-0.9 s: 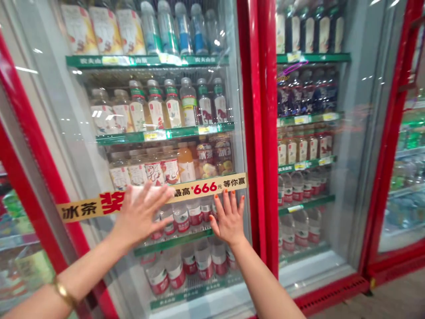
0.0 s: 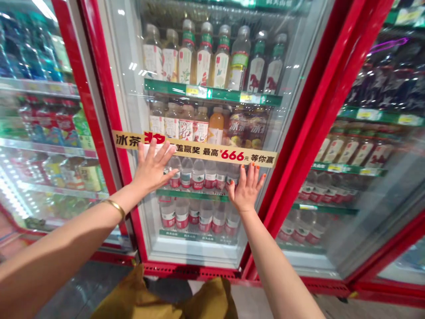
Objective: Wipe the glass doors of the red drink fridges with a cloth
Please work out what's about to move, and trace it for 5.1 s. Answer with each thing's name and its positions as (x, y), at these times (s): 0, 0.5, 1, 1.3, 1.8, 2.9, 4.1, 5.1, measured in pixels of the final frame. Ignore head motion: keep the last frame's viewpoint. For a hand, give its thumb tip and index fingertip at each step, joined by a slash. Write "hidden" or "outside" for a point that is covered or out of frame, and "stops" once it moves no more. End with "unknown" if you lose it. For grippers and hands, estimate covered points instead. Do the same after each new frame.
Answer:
small white cloth: (154, 152) (153, 159) (154, 159) (151, 158) (150, 158) (157, 157) (183, 143) (169, 160)
left hand: (178, 170)/(176, 147) (176, 171)/(173, 150) (174, 171)/(173, 151) (175, 173)/(171, 152) (171, 174)/(168, 152) (180, 172)/(170, 150) (208, 161)/(202, 137) (186, 171)/(173, 152)
right hand: (232, 181)/(242, 165) (232, 181)/(241, 165) (232, 181)/(242, 164) (232, 181)/(242, 166) (234, 190)/(238, 172) (230, 178)/(234, 162) (224, 186)/(237, 167) (218, 180)/(225, 163)

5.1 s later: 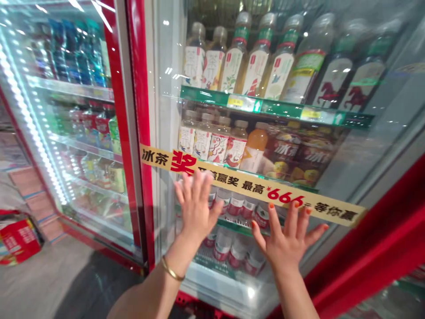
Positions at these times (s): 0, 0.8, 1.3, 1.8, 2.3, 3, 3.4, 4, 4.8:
small white cloth: (195, 184) (188, 165) (208, 171) (218, 175) (253, 191) (245, 207) (267, 214) (173, 199) (202, 231)
left hand: (213, 201)/(201, 177) (214, 186)/(194, 159) (234, 199)/(219, 165) (241, 205)/(235, 173) (265, 222)/(278, 198) (251, 226)/(275, 221) (272, 239)/(295, 234) (193, 205)/(188, 186) (215, 239)/(218, 223)
right hand: (251, 219)/(270, 205) (251, 217)/(271, 205) (254, 221)/(272, 210) (255, 222)/(272, 210) (267, 231)/(296, 221) (266, 236)/(309, 232) (273, 243)/(318, 242) (268, 233)/(282, 223) (258, 232)/(267, 218)

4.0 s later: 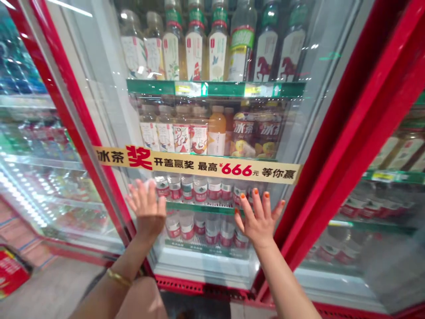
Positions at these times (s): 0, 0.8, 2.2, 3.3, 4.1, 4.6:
small white cloth: (143, 191) (181, 217) (190, 204) (147, 199) (172, 171) (191, 197)
left hand: (168, 194)/(156, 177) (195, 222)/(193, 207) (205, 215)/(207, 198) (168, 201)/(153, 184) (189, 186)/(178, 163) (210, 211)/(209, 192)
right hand: (238, 206)/(242, 194) (229, 208)/(229, 193) (228, 206)/(229, 192) (230, 205)/(228, 192) (227, 206)/(229, 192) (221, 208)/(229, 190)

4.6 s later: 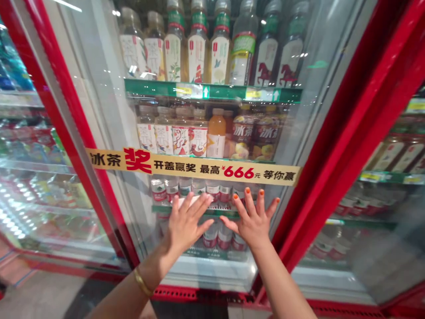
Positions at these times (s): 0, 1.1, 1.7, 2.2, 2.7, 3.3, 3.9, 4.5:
small white cloth: (191, 204) (201, 192) (124, 179) (125, 204) (160, 209) (190, 215) (180, 190) (171, 153)
left hand: (211, 218)/(210, 198) (218, 203)/(226, 185) (153, 190)/(133, 170) (158, 207)/(135, 193) unknown
right hand: (221, 214)/(230, 195) (230, 228)/(253, 213) (240, 221)/(245, 208) (240, 218)/(238, 203) (241, 217)/(242, 201) (240, 217)/(242, 199) (239, 213)/(241, 198) (237, 211)/(241, 197)

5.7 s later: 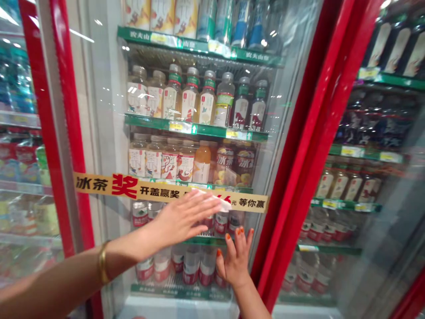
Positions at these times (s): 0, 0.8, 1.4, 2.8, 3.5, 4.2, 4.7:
small white cloth: (209, 203) (218, 192) (168, 216) (138, 198) (131, 193) (196, 176) (226, 178)
left hand: (208, 220)/(223, 202) (215, 217)/(223, 191) (181, 232)/(176, 207) (160, 218)/(139, 191) (163, 207)/(146, 186) (198, 202)/(198, 177) (220, 200)/(228, 175)
right hand: (223, 247)/(226, 237) (217, 247)/(219, 237) (202, 221)/(202, 205) (189, 214)/(188, 193) (189, 213)/(194, 189) (220, 207)/(227, 190) (227, 208)/(236, 193)

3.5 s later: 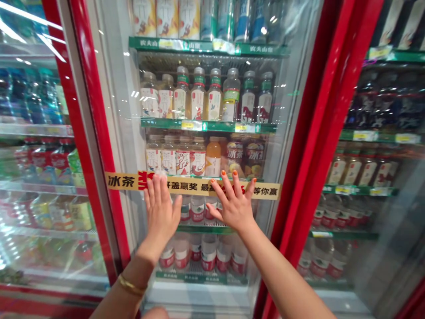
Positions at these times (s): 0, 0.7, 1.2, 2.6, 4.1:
small white cloth: (157, 186) (213, 169) (240, 169) (252, 175) (272, 156)
left hand: (184, 198)/(169, 179) (215, 192)/(215, 169) (235, 189)/(242, 166) (201, 186)/(203, 167) (200, 183)/(198, 160)
right hand: (207, 203)/(211, 180) (235, 197)/(243, 179) (242, 197)/(251, 181) (226, 190)/(244, 170) (225, 175)/(237, 147)

